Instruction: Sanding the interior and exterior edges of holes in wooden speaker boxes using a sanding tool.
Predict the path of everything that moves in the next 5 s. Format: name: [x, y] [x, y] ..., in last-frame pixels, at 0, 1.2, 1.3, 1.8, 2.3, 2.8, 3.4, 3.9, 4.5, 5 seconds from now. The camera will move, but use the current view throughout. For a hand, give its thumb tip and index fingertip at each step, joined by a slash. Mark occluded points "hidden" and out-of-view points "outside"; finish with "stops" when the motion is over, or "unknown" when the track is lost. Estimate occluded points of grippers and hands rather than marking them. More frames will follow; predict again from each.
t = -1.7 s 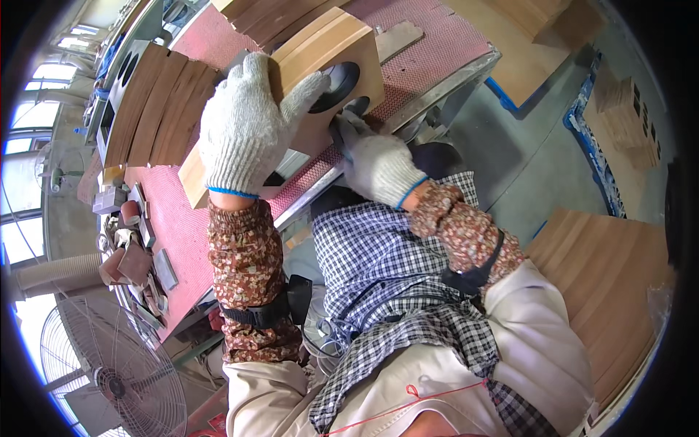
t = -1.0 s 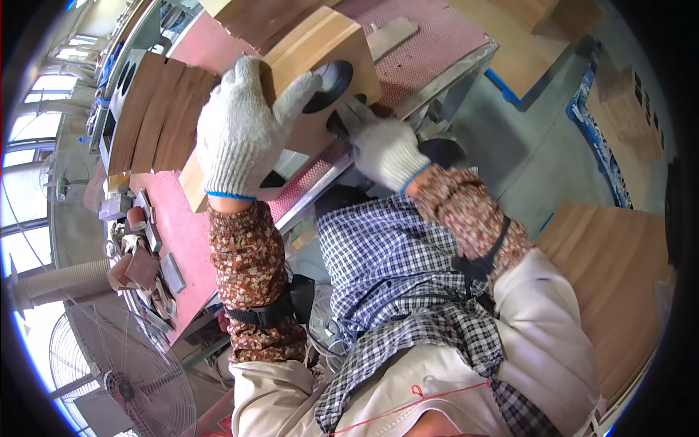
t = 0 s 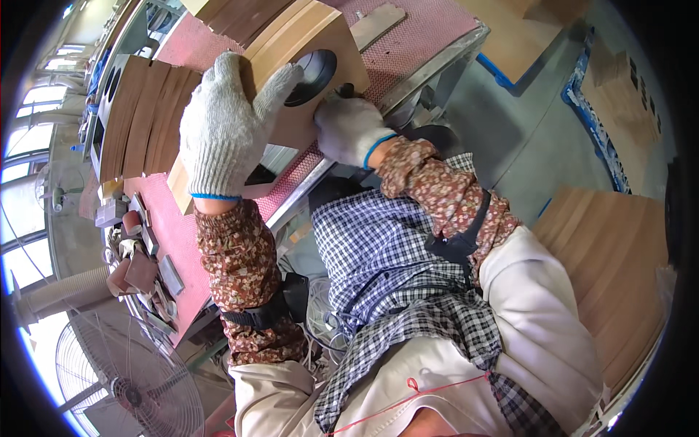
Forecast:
curled gray sandpaper: [331, 101] [305, 106] [318, 108] [332, 110] [332, 113] [331, 112] [328, 109] [333, 107] [323, 85] [321, 83]
left hand: [290, 76]/[242, 73] [254, 86]/[221, 77] [281, 76]/[245, 70] [295, 75]/[246, 79] [298, 75]/[244, 76] [292, 75]/[245, 80] [301, 74]/[246, 78] [294, 73]/[245, 77] [266, 78]/[262, 65] [268, 75]/[262, 63]
right hand: [329, 123]/[326, 119] [305, 142]/[308, 138] [323, 144]/[321, 140] [322, 135]/[317, 125] [356, 138]/[332, 109] [336, 141]/[327, 114] [327, 131]/[321, 126] [337, 125]/[327, 112] [362, 124]/[322, 80] [339, 119]/[345, 107]

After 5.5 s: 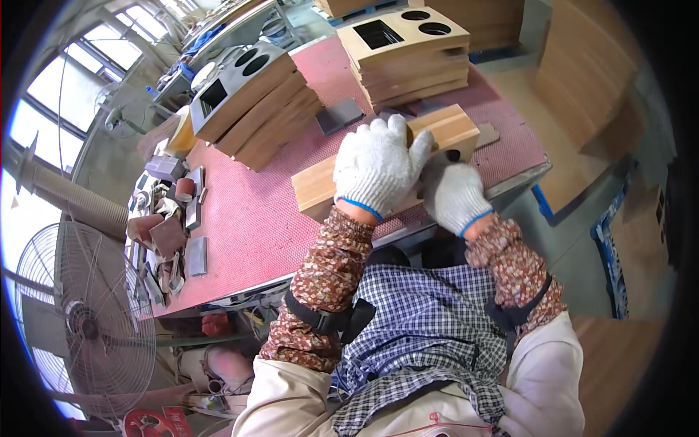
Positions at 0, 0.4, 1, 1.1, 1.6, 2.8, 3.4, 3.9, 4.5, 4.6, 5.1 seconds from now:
curled gray sandpaper: [434, 168] [428, 176] [425, 171] [429, 163] [413, 168] [419, 159] [421, 162] [423, 165] [430, 170] [431, 174] [442, 167]
left hand: [420, 142]/[400, 138] [416, 142]/[398, 133] [409, 140]/[398, 137] [418, 138]/[391, 134] [406, 144]/[399, 137] [407, 142]/[398, 135] [405, 131]/[391, 131] [403, 128]/[386, 129] [410, 133]/[394, 134] [415, 131]/[398, 131] [415, 135]/[401, 134]
right hand: [432, 192]/[434, 182] [418, 186]/[416, 180] [430, 190]/[432, 182] [435, 188]/[442, 189] [424, 196]/[423, 189] [415, 186]/[408, 177] [418, 187]/[415, 183] [428, 188]/[429, 188] [435, 174]/[436, 174] [437, 156]/[433, 152] [429, 188]/[446, 185]

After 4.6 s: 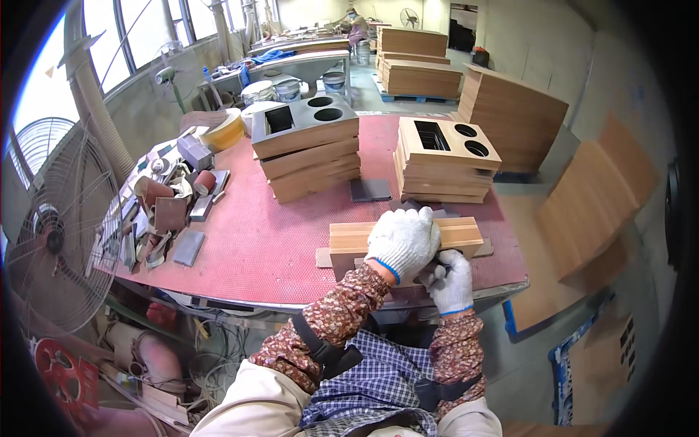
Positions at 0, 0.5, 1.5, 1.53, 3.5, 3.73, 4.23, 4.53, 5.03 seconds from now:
left hand: [435, 227]/[421, 223] [434, 230]/[423, 226] [428, 253]/[398, 227] [427, 252]/[397, 227] [421, 252]/[396, 225] [418, 252]/[392, 229] [412, 248]/[391, 222] stops
right hand: [443, 253]/[440, 249] [424, 277]/[438, 279] [430, 283]/[435, 283] [429, 282]/[435, 281] [424, 286]/[430, 284] [420, 275]/[421, 275] [422, 277]/[419, 274] [425, 278]/[425, 276] [420, 284]/[422, 284]

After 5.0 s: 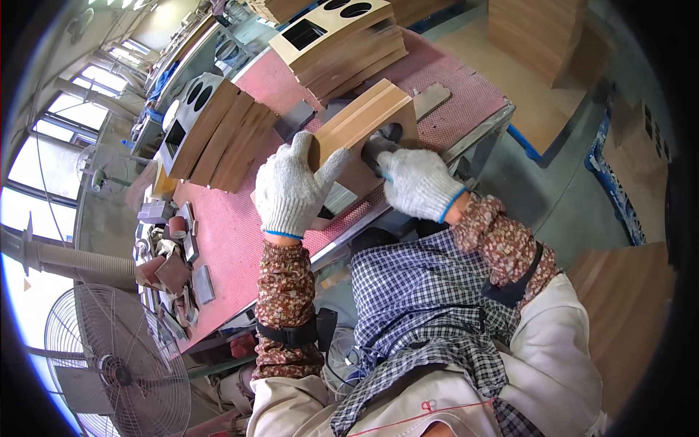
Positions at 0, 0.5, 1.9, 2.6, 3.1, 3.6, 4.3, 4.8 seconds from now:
curled gray sandpaper: [378, 152] [371, 149] [158, 210] [403, 162] [377, 163] [381, 152] [382, 141] [380, 148]
left hand: [340, 154]/[307, 143] [340, 154]/[307, 142] [318, 153]/[298, 144] [335, 156]/[303, 144] [338, 157]/[306, 144] [350, 152]/[314, 147] [353, 149]/[315, 149] [343, 151]/[310, 143]
right hand: [387, 176]/[391, 174] [371, 170]/[372, 170] [322, 308]/[272, 253] [417, 196]/[393, 164] [386, 184]/[379, 165] [382, 160]/[379, 160] [388, 136]/[390, 144] [387, 168]/[389, 169]

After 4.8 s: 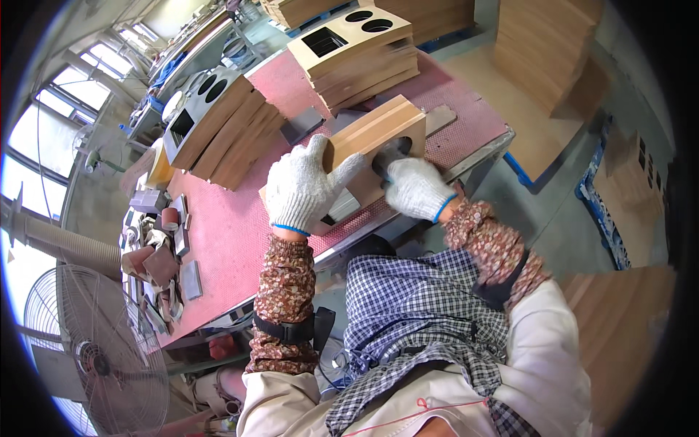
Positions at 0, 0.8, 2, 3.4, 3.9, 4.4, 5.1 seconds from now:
right hand: [392, 181]/[393, 183] [396, 182]/[388, 172] [386, 182]/[388, 179] [386, 157]/[390, 163] [398, 186]/[385, 166] [379, 180]/[382, 179] [402, 189]/[389, 162]

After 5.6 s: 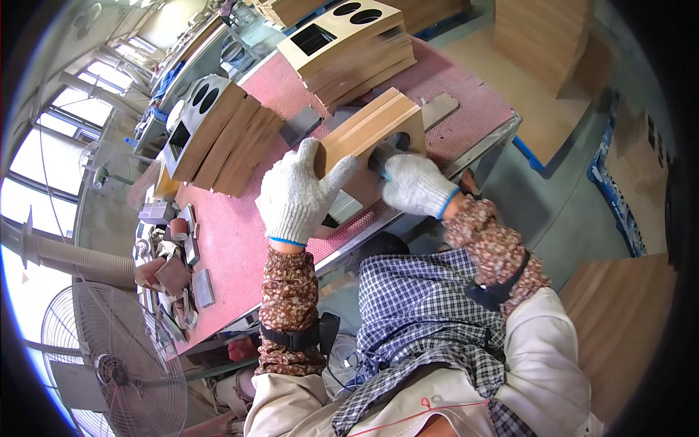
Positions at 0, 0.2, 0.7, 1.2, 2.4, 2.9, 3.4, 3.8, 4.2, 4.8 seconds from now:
bundle of wooden speaker panels: [354, 158] [352, 159] [355, 156] [352, 157] [352, 160] [339, 169] [343, 170] [346, 174] [358, 159] [368, 144]
curled gray sandpaper: [381, 160] [384, 170] [385, 152] [379, 154] [393, 154] [394, 152] [459, 149] [448, 125] [447, 123] [455, 124]
left hand: [347, 162]/[315, 150] [347, 163]/[314, 150] [346, 162]/[314, 149] [343, 163]/[311, 148] [351, 164]/[313, 155] [348, 159]/[317, 155] [365, 147]/[328, 146] [335, 184]/[300, 165] [318, 197]/[267, 167] [325, 194]/[286, 185]
right hand: [388, 186]/[391, 175] [386, 188]/[383, 175] [390, 135]/[399, 147] [395, 184]/[391, 171] [394, 156]/[399, 164] [402, 183]/[405, 176] [472, 187]/[452, 152] [448, 145]/[440, 122] [446, 139]/[435, 112] [453, 136]/[442, 110]

